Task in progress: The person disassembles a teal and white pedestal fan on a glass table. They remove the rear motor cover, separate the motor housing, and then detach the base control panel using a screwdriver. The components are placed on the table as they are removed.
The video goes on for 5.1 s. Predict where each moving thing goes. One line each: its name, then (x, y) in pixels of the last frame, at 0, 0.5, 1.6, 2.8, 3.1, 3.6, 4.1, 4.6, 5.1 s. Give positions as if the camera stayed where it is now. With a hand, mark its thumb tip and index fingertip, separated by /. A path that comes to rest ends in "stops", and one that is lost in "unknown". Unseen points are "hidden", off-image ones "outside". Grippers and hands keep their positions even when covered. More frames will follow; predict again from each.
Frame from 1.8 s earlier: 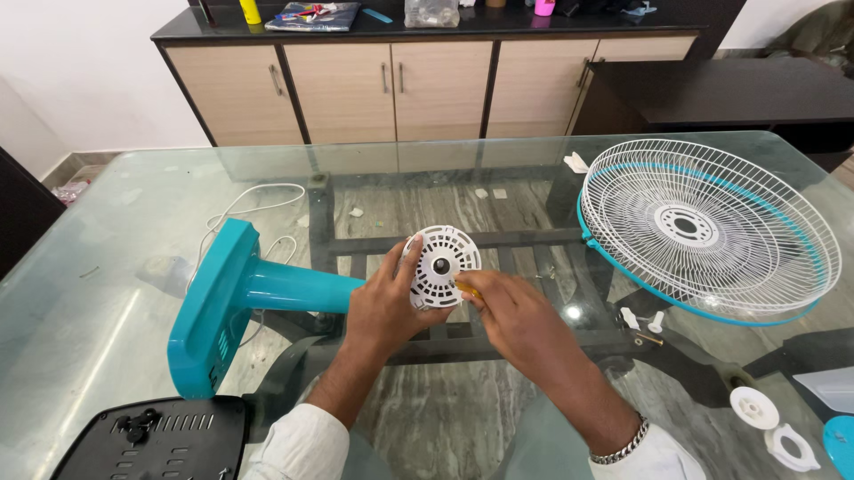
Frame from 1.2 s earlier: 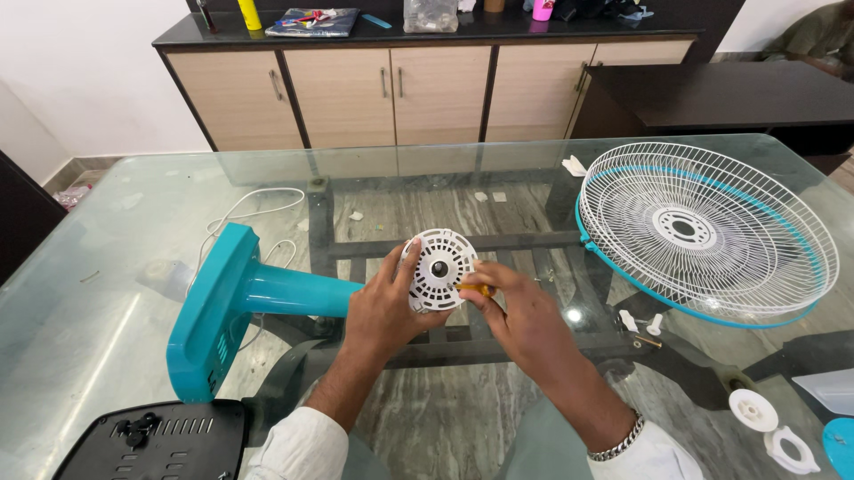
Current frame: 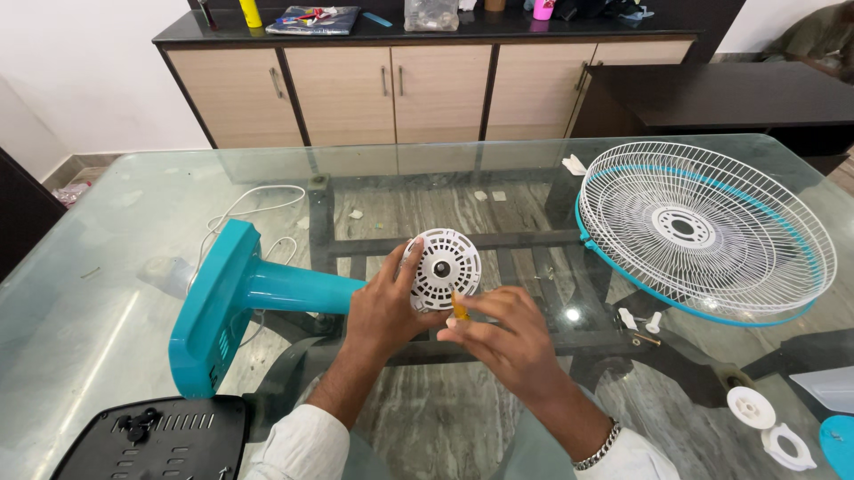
right hand: (448, 341)/(457, 324) (461, 330)/(458, 313) (455, 326)/(456, 302) (457, 319)/(453, 306) (461, 323)/(454, 310) (453, 329)/(456, 304) (463, 315)/(462, 298) (460, 317)/(459, 293) (450, 318)/(465, 300)

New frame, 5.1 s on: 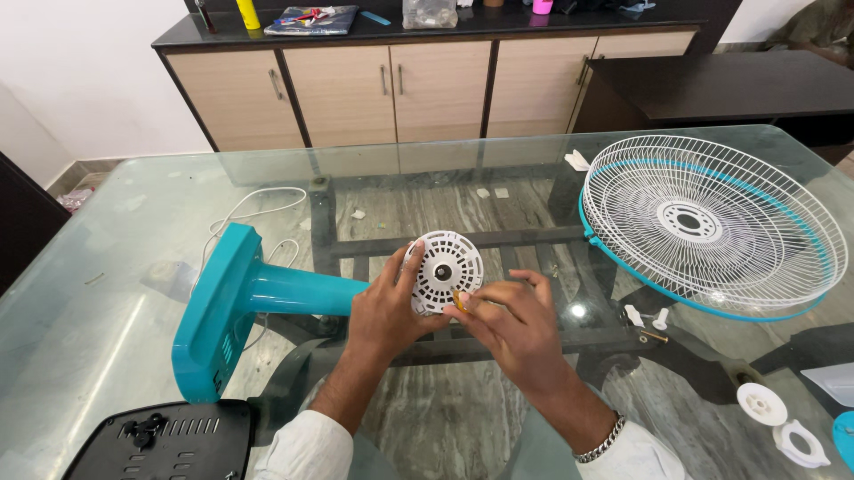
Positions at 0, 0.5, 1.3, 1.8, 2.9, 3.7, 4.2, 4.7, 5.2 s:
yellow-handled screwdriver: (460, 300) (461, 281) (457, 270) (461, 271) (459, 302) (464, 300) (469, 313) (516, 311) (472, 303)
round white slotted motor cover: (443, 272) (441, 264) (440, 257) (440, 254) (446, 271) stops
metal fan motor with shaft and white bracket: (443, 272) (441, 264) (440, 257) (440, 254) (446, 273) stops
left hand: (446, 319)/(418, 240) (446, 313)/(417, 234) (447, 303)/(415, 230) (445, 298)/(416, 226) (449, 314)/(424, 241) stops
right hand: (453, 319)/(466, 301) (454, 310)/(464, 287) (460, 285)/(458, 268) (452, 287)/(458, 262) (456, 343)/(448, 330) (468, 324)/(465, 308) (464, 325)/(462, 301) (512, 312)/(513, 289) (459, 310)/(464, 296)

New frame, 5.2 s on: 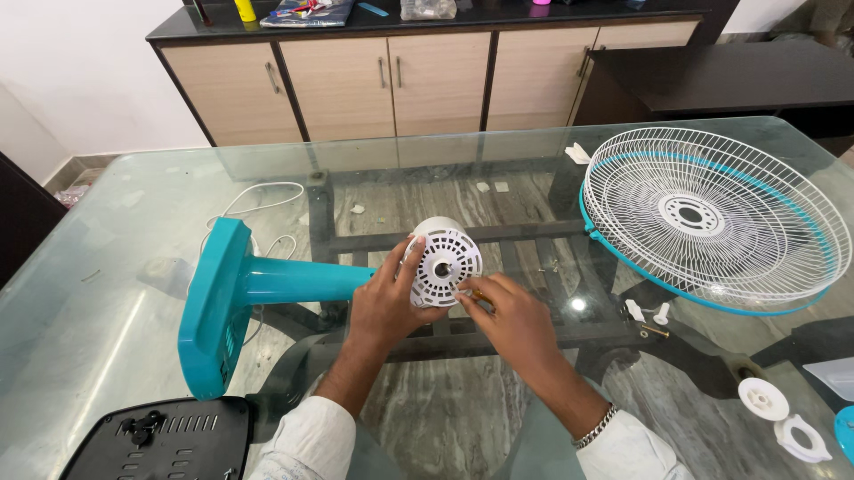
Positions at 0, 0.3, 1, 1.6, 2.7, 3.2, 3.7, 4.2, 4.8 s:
yellow-handled screwdriver: (472, 295) (470, 291) (474, 291) (564, 275) (496, 309) stops
round white slotted motor cover: (443, 268) (444, 270) (444, 273) (446, 279) (447, 311) (445, 314) (447, 318) stops
white cylindrical motor housing: (438, 224) (437, 226) (437, 228) (443, 232) (445, 254) stops
metal fan motor with shaft and white bracket: (442, 269) (444, 273) (444, 274) (445, 280) (449, 323) (446, 326) (449, 333) stops
left hand: (443, 307)/(421, 237) (445, 310)/(422, 242) (443, 310)/(423, 243) (443, 315)/(426, 248) (438, 333)/(426, 276) (434, 337)/(426, 282) (426, 343)/(435, 289) (443, 351)/(436, 297) (442, 345)/(453, 307)
right hand: (459, 301)/(464, 287) (455, 298)/(462, 284) (462, 300)/(471, 289) (554, 281)/(560, 271) (469, 313)/(486, 304) (470, 314)/(484, 308) (474, 322)/(484, 312) stops

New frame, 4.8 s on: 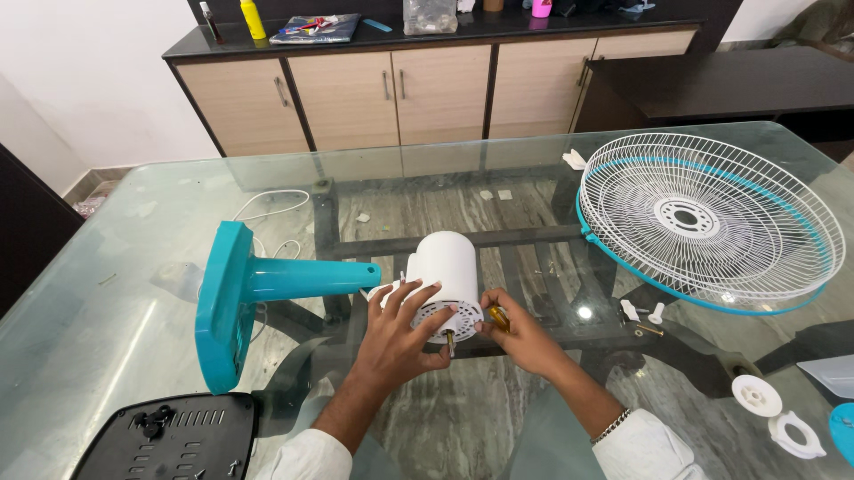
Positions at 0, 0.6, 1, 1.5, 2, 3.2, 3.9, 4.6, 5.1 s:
yellow-handled screwdriver: (498, 317) (499, 320) (500, 321) (502, 319) (502, 325) (503, 329) (501, 318) (490, 297) (469, 331)
round white slotted motor cover: (448, 323) (449, 327) (449, 327) (450, 330) (449, 334) (449, 355) (452, 350) (445, 324) (444, 328)
white cylindrical motor housing: (444, 265) (446, 267) (447, 268) (448, 268) (454, 272) (451, 277) (450, 278) (461, 256) (461, 260)
metal fan motor with shaft and white bracket: (450, 337) (451, 340) (450, 340) (449, 342) (449, 347) (451, 368) (458, 362) (442, 333) (440, 302)
left hand: (441, 348)/(451, 311) (443, 350)/(447, 305) (441, 351)/(447, 309) (440, 354)/(453, 311) (440, 351)/(454, 293) (447, 330)/(458, 316) (419, 338)/(462, 300) (414, 296)/(465, 282) (414, 292)/(459, 279)
right hand: (475, 328)/(481, 312) (476, 331)/(483, 315) (476, 335)/(483, 313) (479, 331)/(482, 310) (476, 337)/(487, 332) (476, 348)/(482, 333) (476, 335)/(474, 317) (461, 313)/(470, 301) (451, 348)/(445, 329)

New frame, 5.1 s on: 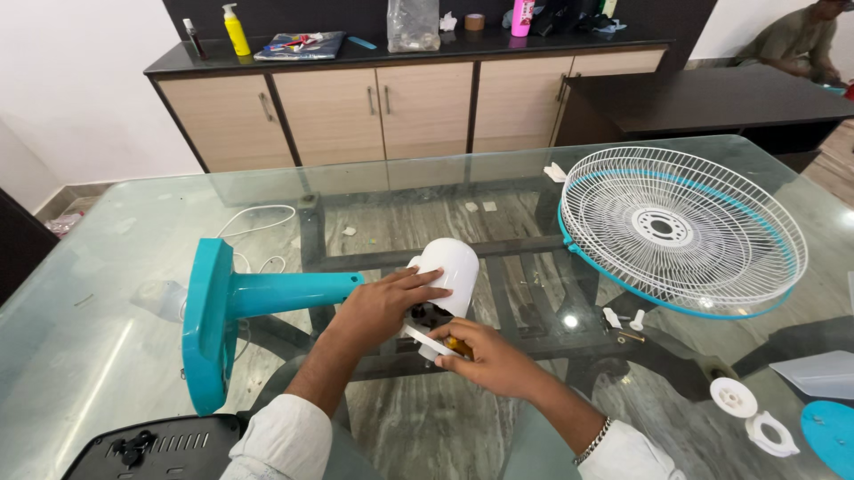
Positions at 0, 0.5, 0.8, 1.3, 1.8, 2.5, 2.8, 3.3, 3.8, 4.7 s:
yellow-handled screwdriver: (456, 345) (473, 369) (523, 326) (609, 321) (649, 347) (683, 368) (685, 339) (539, 311) (476, 292) (490, 309)
round white slotted motor cover: (431, 343) (434, 412) (473, 352) (548, 330) (603, 350) (626, 377) (619, 375) stops
left hand: (401, 307)/(446, 293) (402, 317)/(444, 288) (425, 313)/(454, 280) (526, 328)/(543, 296) (573, 363)/(585, 359) (578, 383)/(605, 386) (561, 369)/(587, 364) (418, 300)/(421, 280) (351, 315)/(354, 318) (382, 306)/(390, 317)
right hand: (438, 363)/(433, 344) (453, 382)/(446, 377) (499, 337)/(492, 329) (576, 327)/(577, 317) (626, 346)/(622, 329) (659, 368)/(659, 355) (665, 342)/(660, 328) (517, 315)/(519, 300) (449, 284)/(488, 267) (450, 280)/(487, 258)

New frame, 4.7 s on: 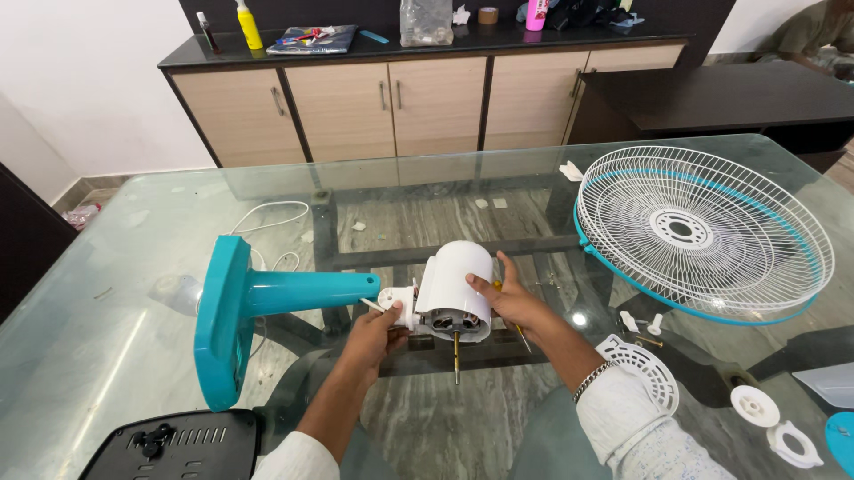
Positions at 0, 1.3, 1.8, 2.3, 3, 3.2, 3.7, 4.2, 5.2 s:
yellow-handled screwdriver: (507, 307) (482, 298) hidden hidden (703, 283) (721, 288) (698, 278) (688, 259) (635, 342)
white cylindrical motor housing: (455, 283) (438, 286) (444, 272) (499, 245) (624, 251) (642, 261) (626, 265) stops
metal fan motor with shaft and white bracket: (454, 321) (443, 340) (450, 348) (445, 336) (446, 309) stops
left hand: (399, 302)/(406, 313) (384, 316)/(394, 328) (389, 318)/(400, 330) (386, 314)/(395, 326) (389, 305)/(395, 306) (382, 307)/(370, 308) (471, 289)/(456, 276) (569, 346)/(562, 326) (503, 312)/(501, 299)
right hand: (468, 277)/(504, 255) (451, 308)/(463, 258) (486, 288)/(461, 252) (534, 263)/(522, 219) (672, 268)/(679, 234) (692, 280)/(692, 246) (671, 269)/(664, 245) (668, 255)/(670, 231) (629, 317)/(613, 301)

